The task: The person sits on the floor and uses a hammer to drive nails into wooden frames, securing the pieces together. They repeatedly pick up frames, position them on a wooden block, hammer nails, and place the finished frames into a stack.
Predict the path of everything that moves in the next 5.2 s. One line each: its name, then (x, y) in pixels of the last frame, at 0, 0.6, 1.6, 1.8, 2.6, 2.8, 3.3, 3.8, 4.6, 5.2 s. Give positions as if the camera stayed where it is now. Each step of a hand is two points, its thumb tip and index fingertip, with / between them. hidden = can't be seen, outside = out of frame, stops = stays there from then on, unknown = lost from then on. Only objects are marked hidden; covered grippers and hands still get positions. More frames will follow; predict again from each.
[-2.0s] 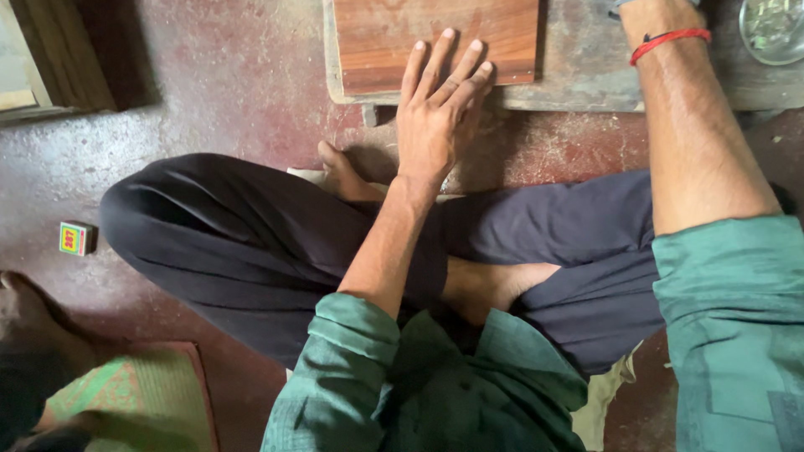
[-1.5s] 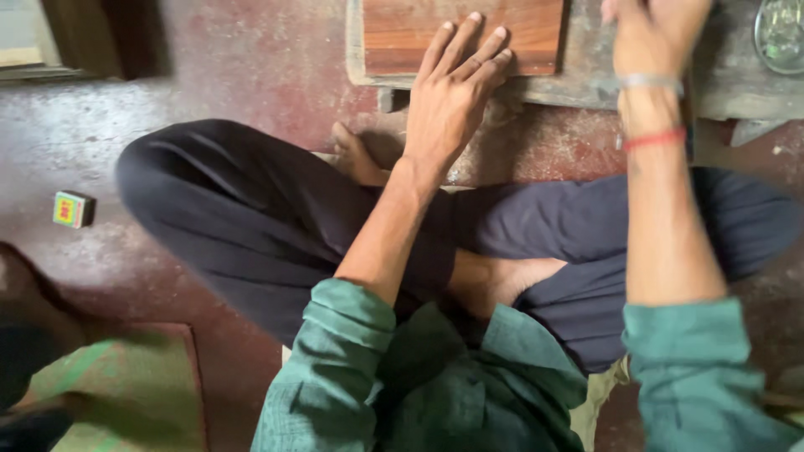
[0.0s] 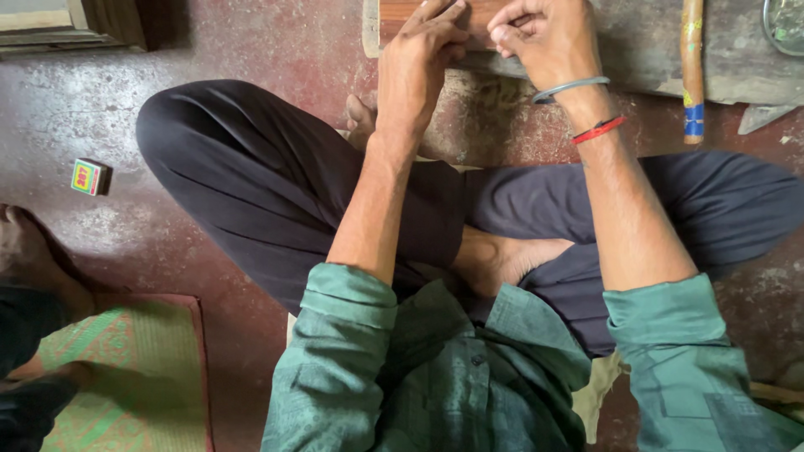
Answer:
small wooden-handled hammer: (692, 50) (692, 50) (692, 50) (692, 50) (695, 48) (695, 37) (538, 54) (521, 59) (525, 56) (544, 47)
left hand: (456, 48)/(458, 33) (478, 45)/(471, 34) (473, 48)/(473, 39) (478, 46)/(473, 34) (476, 48)/(475, 45) stops
right hand: (496, 30)/(497, 25) (488, 38)/(487, 27) (482, 45)/(485, 32) (482, 45)/(493, 33) (662, 54)/(702, 30) (686, 46)/(714, 8) (524, 62)/(530, 35) (514, 64)/(516, 38) (517, 62)/(522, 37) (531, 52)/(538, 26)

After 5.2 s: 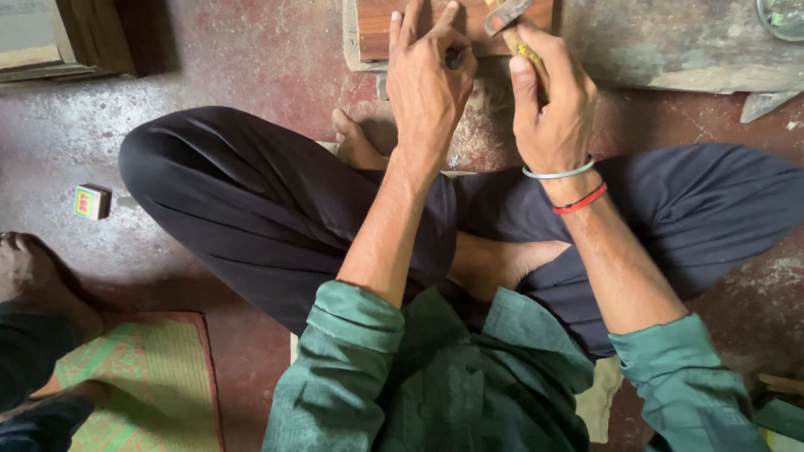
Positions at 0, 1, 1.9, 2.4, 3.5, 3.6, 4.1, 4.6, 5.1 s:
small wooden-handled hammer: (529, 55) (526, 54) (506, 63) (532, 65) (486, 66) (481, 67) (482, 60) (505, 45) (561, 25)
left hand: (464, 53)/(460, 46) (465, 47)/(462, 31) (464, 52)/(462, 30) (458, 48)/(459, 30) (406, 90)/(437, 42) (404, 90)/(436, 40) (403, 94)/(434, 42) (405, 95)/(436, 40) (403, 97)/(432, 46)
right hand: (518, 56)/(523, 29) (515, 57)/(519, 33) (501, 64)/(503, 48) (527, 68)/(532, 47) (491, 69)/(491, 46) (486, 67)/(486, 48) (496, 62)/(489, 45) (513, 52)/(510, 35) (556, 43)/(559, 19)

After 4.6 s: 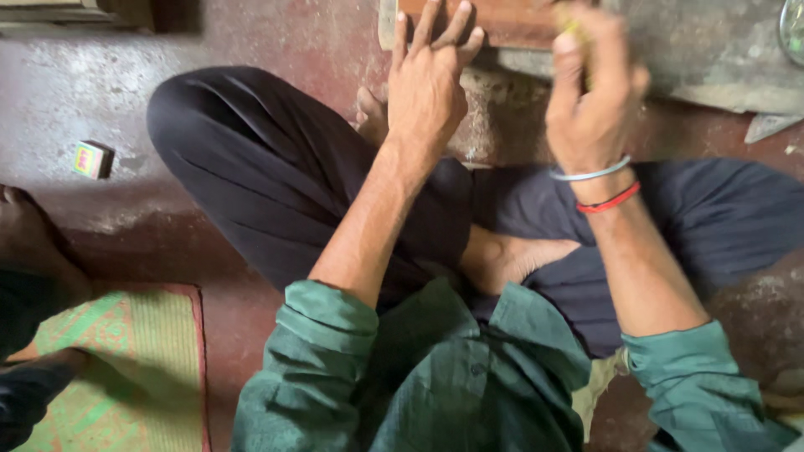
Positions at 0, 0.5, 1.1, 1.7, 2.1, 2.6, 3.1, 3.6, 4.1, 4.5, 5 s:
reddish-brown wooden frame panel: (494, 18) (494, 18) (494, 18) (494, 18) (494, 18) (494, 18) (494, 18) outside outside outside (527, 5)
small wooden-handled hammer: (573, 30) (629, 16) (584, 44) (530, 55) (527, 56) (550, 45) (578, 37) (703, 60) stops
left hand: (438, 80)/(478, 28) (436, 82)/(473, 34) (437, 80)/(478, 31) (441, 79)/(481, 31) (441, 76)/(483, 28) (449, 79)/(485, 33) (439, 82)/(479, 35) (423, 53)/outside (434, 62)/(438, 1) (443, 50)/(432, 21) (442, 53)/(428, 30)
right hand: (567, 43)/(567, 26) (611, 39)/(617, 16) (584, 52)/(589, 33) (538, 56)/(539, 34) (524, 55)/(527, 34) (542, 53)/(545, 29) (578, 52)/(584, 30) (701, 66)/(717, 47) (642, 34)/(642, 27) (632, 52)/(637, 51) (507, 41)/(509, 32)

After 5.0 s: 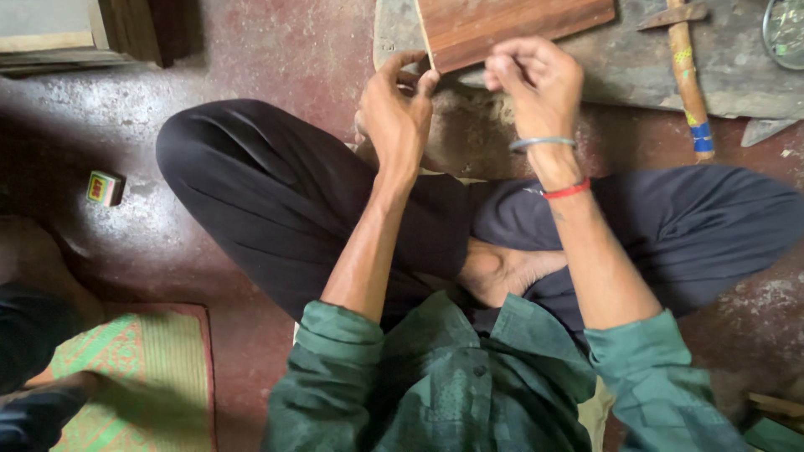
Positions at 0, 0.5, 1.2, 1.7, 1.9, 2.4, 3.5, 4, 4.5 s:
reddish-brown wooden frame panel: (515, 21) (510, 15) (511, 12) (517, 32) (541, 38) (558, 26) stops
left hand: (433, 72)/(419, 51) (444, 73)/(434, 43) (438, 67)/(415, 23) (466, 61)/(443, 15) (470, 63)/(458, 17) (477, 71)/(462, 14) (491, 66)/(489, 47) (488, 70)/(483, 53) (489, 66)/(480, 61)
right hand: (496, 58)/(497, 49) (457, 53)/(457, 41) (498, 61)/(500, 55) unknown

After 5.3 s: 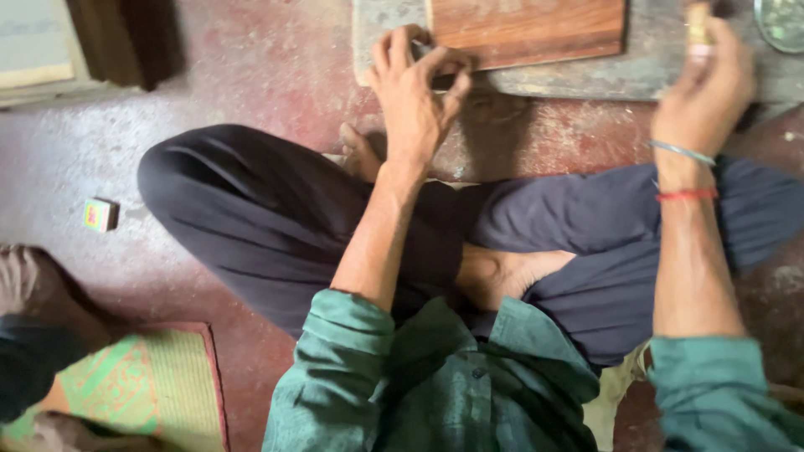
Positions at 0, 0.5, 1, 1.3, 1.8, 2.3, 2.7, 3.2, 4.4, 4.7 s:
small wooden-handled hammer: (700, 44) (499, 81) (499, 83) (501, 81) (502, 79) (524, 67) (506, 70) (504, 73) (500, 78) (507, 85)
left hand: (467, 76)/(458, 65) (466, 80)/(455, 64) (470, 78)/(455, 66) (469, 78)/(454, 66) (470, 80)/(454, 63) (467, 78)/(453, 60) (469, 79)/(453, 63) (468, 77)/(453, 64) (464, 72)/(451, 61) (442, 65)/(447, 51)
right hand: (703, 55)/(709, 25) (495, 87)/(503, 52) (499, 89)/(503, 55) (501, 86)/(507, 50) (500, 82)/(504, 47) (518, 77)/(525, 42) (505, 77)/(508, 39) (503, 79)/(507, 42) (501, 87)/(508, 49) (505, 91)/(514, 54)

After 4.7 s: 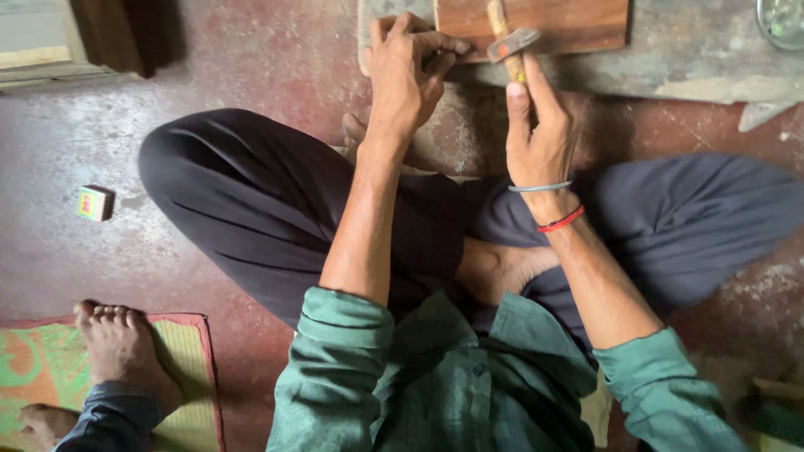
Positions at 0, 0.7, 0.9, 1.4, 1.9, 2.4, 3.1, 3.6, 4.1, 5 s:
reddish-brown wooden frame panel: (533, 23) (533, 23) (533, 23) (533, 23) (533, 23) (533, 23) (533, 23) (533, 23) outside outside
small wooden-handled hammer: (519, 75) (546, 73) (500, 78) (507, 70) (539, 79) (503, 81) (517, 78) (493, 64) (579, 66) (677, 92)
left hand: (451, 54)/(457, 39) (446, 50)/(448, 3) (448, 50)/(451, 3) (444, 46)/(445, 7) (443, 47)/(444, 8) (446, 48)/(445, 9) (445, 44)/(445, 5) (437, 48)/(436, 10) (422, 48)/(412, 5) (456, 61)/(461, 70)
right hand: (517, 81)/(526, 43) (529, 82)/(550, 54) (501, 89)/(515, 54) (502, 86)/(517, 56) (522, 87)/(542, 53) (508, 91)/(523, 58) (515, 86)/(530, 49) (497, 78)/(508, 43) (576, 70)/(586, 42) (651, 103)/(695, 68)

